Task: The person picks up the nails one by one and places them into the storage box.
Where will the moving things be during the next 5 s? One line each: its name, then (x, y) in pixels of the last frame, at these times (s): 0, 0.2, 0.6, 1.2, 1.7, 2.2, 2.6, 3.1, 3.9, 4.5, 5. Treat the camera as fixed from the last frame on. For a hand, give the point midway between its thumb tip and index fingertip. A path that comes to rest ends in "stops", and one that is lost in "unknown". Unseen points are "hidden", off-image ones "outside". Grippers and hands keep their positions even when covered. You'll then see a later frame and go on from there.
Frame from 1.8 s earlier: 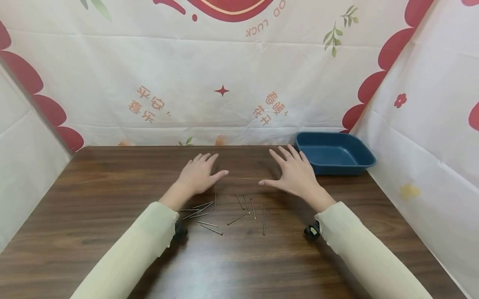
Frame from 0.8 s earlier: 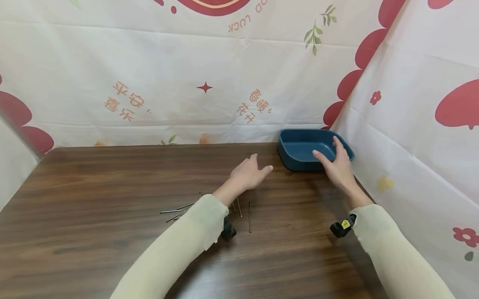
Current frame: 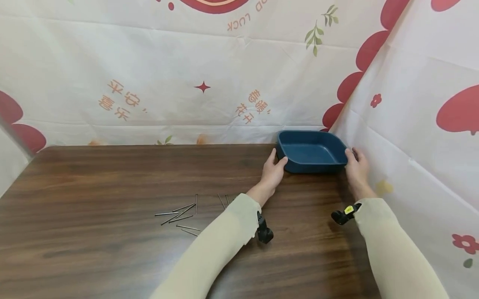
blue plastic storage box: (313, 152) (313, 152) (314, 153) (313, 154) (305, 155) (292, 155) (282, 155) (265, 155) (237, 154) (218, 153) (207, 154)
left hand: (288, 152) (289, 151) (292, 152) (290, 154) (280, 154) (264, 152) (253, 151) (235, 150) (206, 150) (185, 151) (173, 152)
right hand: (359, 147) (361, 150) (362, 155) (359, 157) (350, 160) (336, 159) (326, 158) (308, 157) (281, 156) (261, 153) (251, 153)

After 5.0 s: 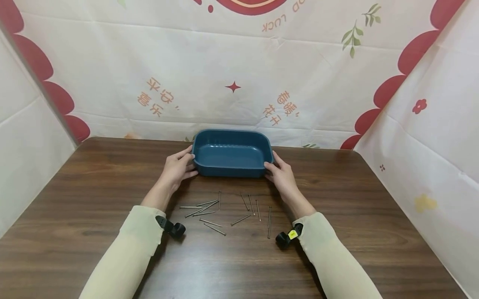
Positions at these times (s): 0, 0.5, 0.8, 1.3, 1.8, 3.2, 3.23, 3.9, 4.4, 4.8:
steel nail: (269, 228) (269, 228) (269, 228) (269, 228) (269, 228) (270, 225) (270, 225) (276, 213) (275, 207) (276, 206)
right hand: (277, 155) (276, 155) (276, 155) (280, 154) (291, 156) (281, 225) (280, 225) (284, 215) (285, 210) (286, 209)

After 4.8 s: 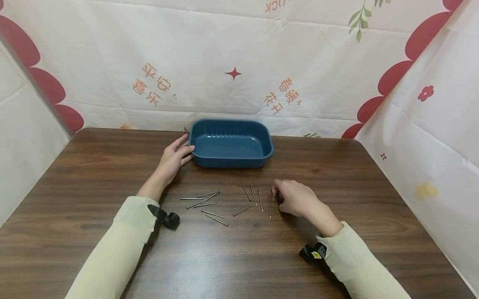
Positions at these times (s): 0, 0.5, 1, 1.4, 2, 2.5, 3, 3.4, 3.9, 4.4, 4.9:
steel nail: (278, 198) (278, 194) (271, 180) (264, 165) (256, 149) (248, 144) (242, 142) (242, 142) (241, 144) (242, 145) (244, 147)
right hand: (288, 200) (287, 195) (281, 180) (273, 165) (264, 149) (255, 143) (248, 141) stops

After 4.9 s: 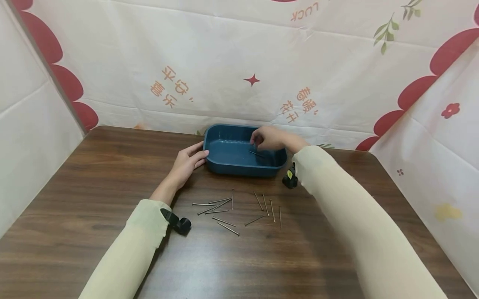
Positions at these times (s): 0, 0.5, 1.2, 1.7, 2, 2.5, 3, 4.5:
steel nail: (280, 217) (280, 217) (280, 217) (280, 217) (280, 217) (281, 214) (283, 210) (287, 201)
right hand: (263, 146) (271, 158) (279, 191) (284, 202) (290, 204) (289, 212) (290, 210) (296, 204)

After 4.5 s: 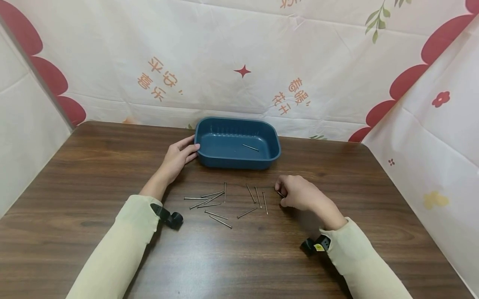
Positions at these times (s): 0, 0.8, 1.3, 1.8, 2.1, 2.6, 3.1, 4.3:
steel nail: (280, 194) (280, 192) (277, 182) (273, 163) (266, 153) (255, 146) (249, 144) (249, 147)
right hand: (288, 197) (288, 194) (287, 183) (282, 164) (275, 154) (262, 146) (255, 143) (256, 145)

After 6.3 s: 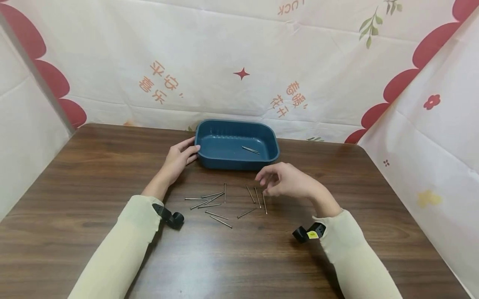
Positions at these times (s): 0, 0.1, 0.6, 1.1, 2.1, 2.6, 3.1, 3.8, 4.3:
steel nail: (265, 203) (265, 203) (265, 203) (266, 202) (270, 194) (269, 193) (270, 190) (271, 171) (268, 153)
right hand: (268, 188) (269, 191) (274, 195) (274, 196) (278, 196) (277, 195) (277, 192) (280, 172) (276, 154)

